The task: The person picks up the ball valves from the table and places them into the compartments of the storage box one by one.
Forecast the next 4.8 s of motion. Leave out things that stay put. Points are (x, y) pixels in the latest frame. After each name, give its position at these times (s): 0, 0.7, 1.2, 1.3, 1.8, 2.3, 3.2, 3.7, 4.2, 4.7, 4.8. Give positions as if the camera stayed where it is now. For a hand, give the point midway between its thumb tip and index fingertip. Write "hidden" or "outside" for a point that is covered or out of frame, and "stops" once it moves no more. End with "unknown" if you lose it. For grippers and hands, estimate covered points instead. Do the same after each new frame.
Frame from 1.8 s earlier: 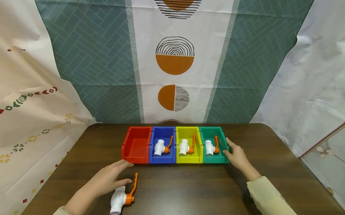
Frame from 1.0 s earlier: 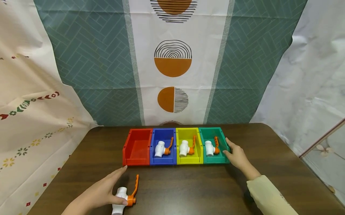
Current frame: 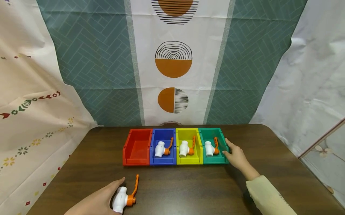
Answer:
white ball valve with orange handle: (123, 200) (123, 200) (123, 200) (123, 200) (123, 200) (123, 200) (124, 201) (125, 198) (128, 191) (132, 179) (131, 178)
left hand: (124, 195) (122, 201) (122, 201) (122, 201) (122, 201) (123, 202) (125, 203) (126, 201) (127, 193) (130, 181) (131, 180)

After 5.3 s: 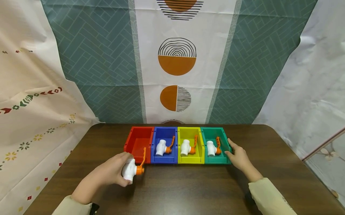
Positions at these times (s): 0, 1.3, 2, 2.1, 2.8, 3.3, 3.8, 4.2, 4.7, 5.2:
white ball valve with orange handle: (132, 170) (137, 157) (137, 155) (137, 155) (138, 151) (139, 147) stops
left hand: (131, 172) (135, 160) (134, 157) (135, 157) (136, 152) (137, 149) stops

